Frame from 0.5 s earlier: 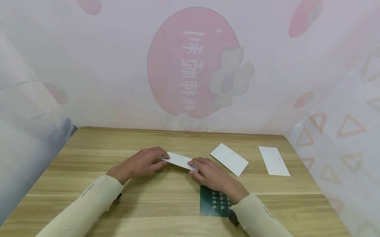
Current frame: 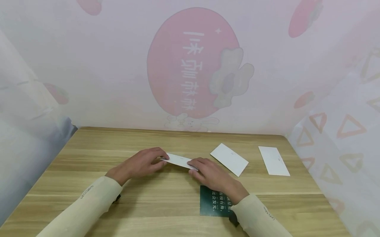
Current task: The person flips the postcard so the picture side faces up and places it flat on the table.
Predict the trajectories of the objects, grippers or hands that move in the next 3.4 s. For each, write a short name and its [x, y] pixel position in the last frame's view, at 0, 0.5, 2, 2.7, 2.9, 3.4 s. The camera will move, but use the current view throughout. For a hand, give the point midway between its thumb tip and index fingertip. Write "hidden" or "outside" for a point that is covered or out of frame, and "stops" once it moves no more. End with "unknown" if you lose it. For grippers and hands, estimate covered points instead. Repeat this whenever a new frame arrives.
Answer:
right hand: [182, 166] [182, 165] [183, 164] [184, 161] stops

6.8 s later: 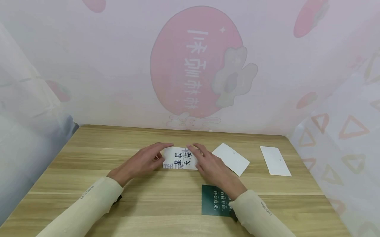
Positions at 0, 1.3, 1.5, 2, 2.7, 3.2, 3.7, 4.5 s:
left hand: [162, 151] [164, 160] [164, 160] [163, 161] stops
right hand: [185, 154] [184, 157] [184, 157] [184, 159] [183, 162] [183, 163] [183, 165] [185, 167]

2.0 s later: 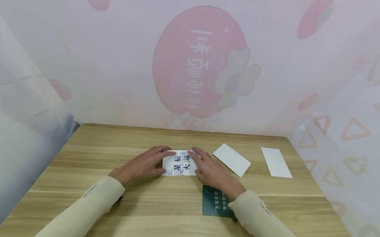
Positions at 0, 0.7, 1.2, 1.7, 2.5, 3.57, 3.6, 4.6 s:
left hand: [164, 161] [163, 163] [163, 164] [163, 165] [163, 164] [166, 160] [166, 160] [176, 161]
right hand: [185, 159] [184, 162] [184, 164] [184, 166] [186, 167] [192, 167] [192, 167] [200, 167]

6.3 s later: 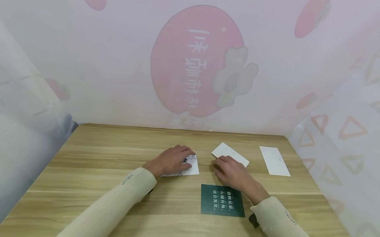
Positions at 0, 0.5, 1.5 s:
left hand: [186, 160] [190, 159] [196, 159]
right hand: [206, 166] [211, 164] [217, 161]

